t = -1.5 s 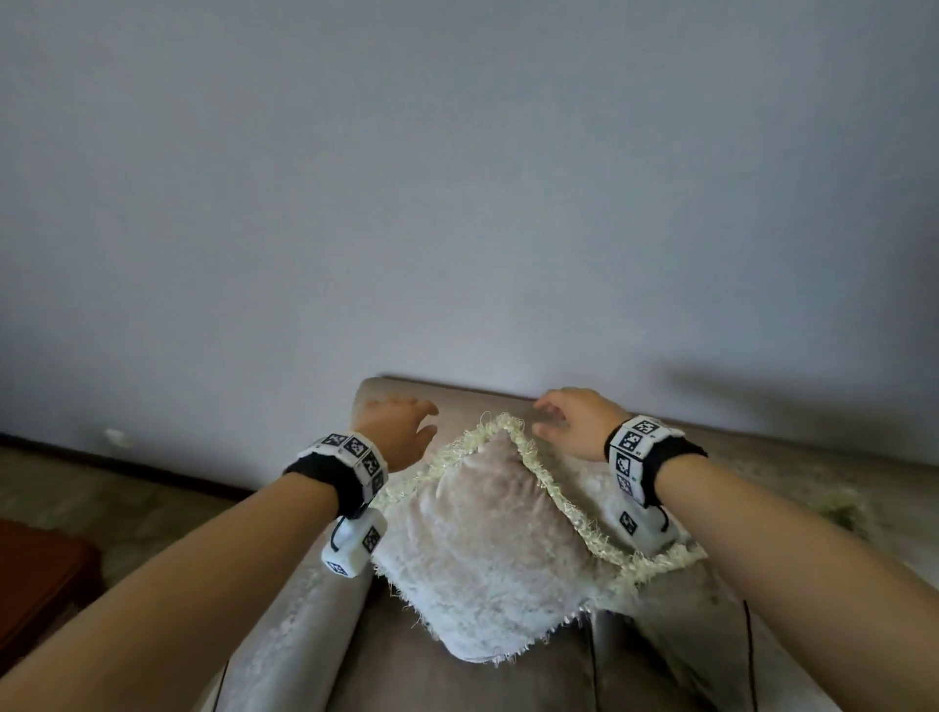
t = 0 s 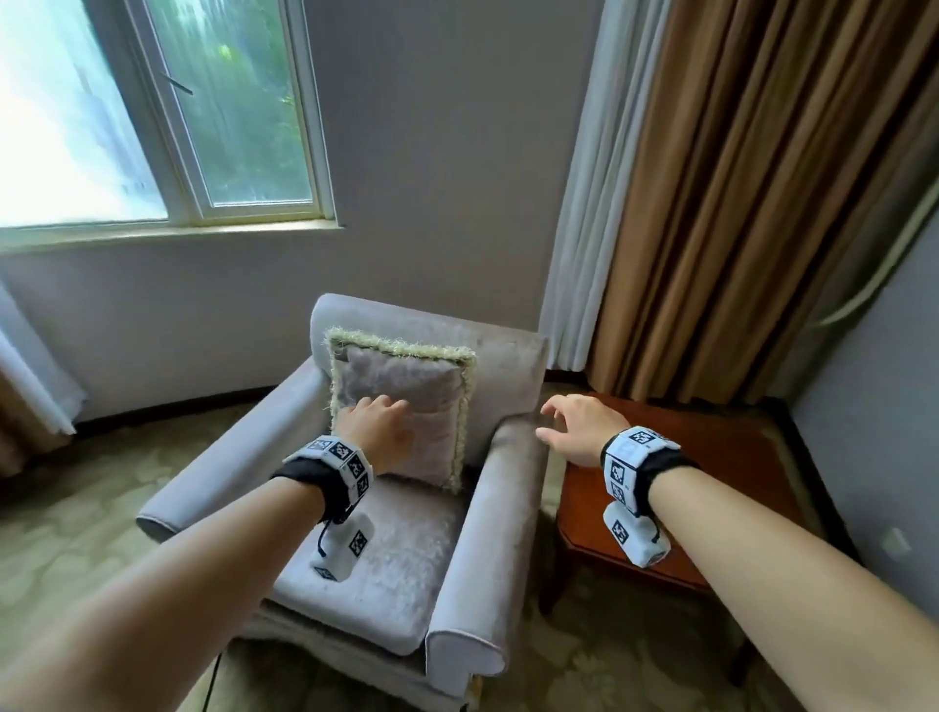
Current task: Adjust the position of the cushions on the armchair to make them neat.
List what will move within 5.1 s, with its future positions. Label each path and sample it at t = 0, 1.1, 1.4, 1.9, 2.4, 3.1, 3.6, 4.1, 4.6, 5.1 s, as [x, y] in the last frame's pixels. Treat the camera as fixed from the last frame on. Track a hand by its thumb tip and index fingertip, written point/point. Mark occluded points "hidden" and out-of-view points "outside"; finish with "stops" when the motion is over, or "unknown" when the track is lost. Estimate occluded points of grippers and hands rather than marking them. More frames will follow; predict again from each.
grey velvet cushion with cream fringe: [403, 407] [403, 407] [403, 407] [403, 407] [405, 401] [397, 388] [408, 370] [411, 373] [412, 381] [415, 366]
left hand: [412, 432]/[407, 418] [326, 361]/[329, 357] [340, 368]/[339, 366] [331, 410]/[332, 406] [346, 430]/[342, 416] [339, 428]/[345, 407] [342, 379]/[358, 356] [355, 386]/[369, 357] [363, 391]/[373, 364] [358, 376]/[367, 350]
right hand: [537, 432]/[543, 416] [388, 346]/[393, 341] [405, 361]/[411, 358] [398, 380]/[404, 375] [388, 397]/[406, 375] [414, 384]/[410, 367] [434, 388]/[440, 374] [425, 397]/[441, 368] [431, 399]/[439, 380] [450, 374]/[447, 362]

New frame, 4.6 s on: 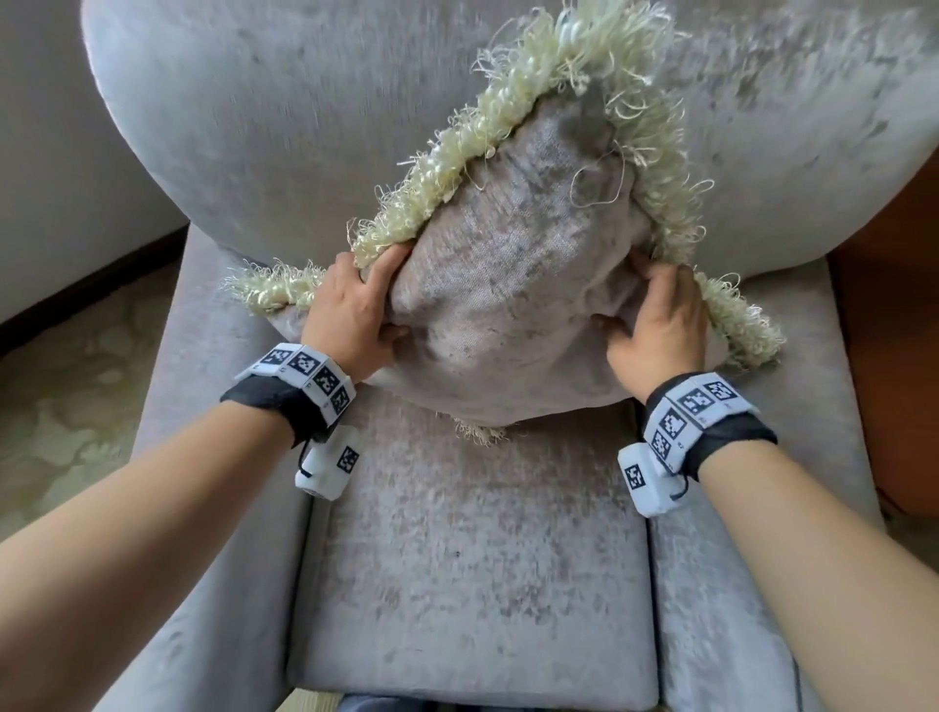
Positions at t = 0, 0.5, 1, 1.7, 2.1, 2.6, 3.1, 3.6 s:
grey velvet cushion with cream fringe: [514, 257] [543, 233] [512, 236] [513, 236] [502, 247] [502, 243] [507, 249] [508, 249]
left hand: [401, 334]/[400, 248] [385, 318]/[381, 229] [356, 318]/[370, 231] [363, 312]/[374, 228] [365, 326]/[364, 242] [418, 307]/[419, 226] [437, 272]/[426, 206] [370, 320]/[374, 253]
right hand: [611, 324]/[638, 267] [743, 279]/[725, 234] [678, 272]/[658, 238] [679, 263]/[656, 230] [659, 264]/[633, 231] [559, 292]/[586, 226] [567, 299]/[602, 228] [653, 335]/[648, 280]

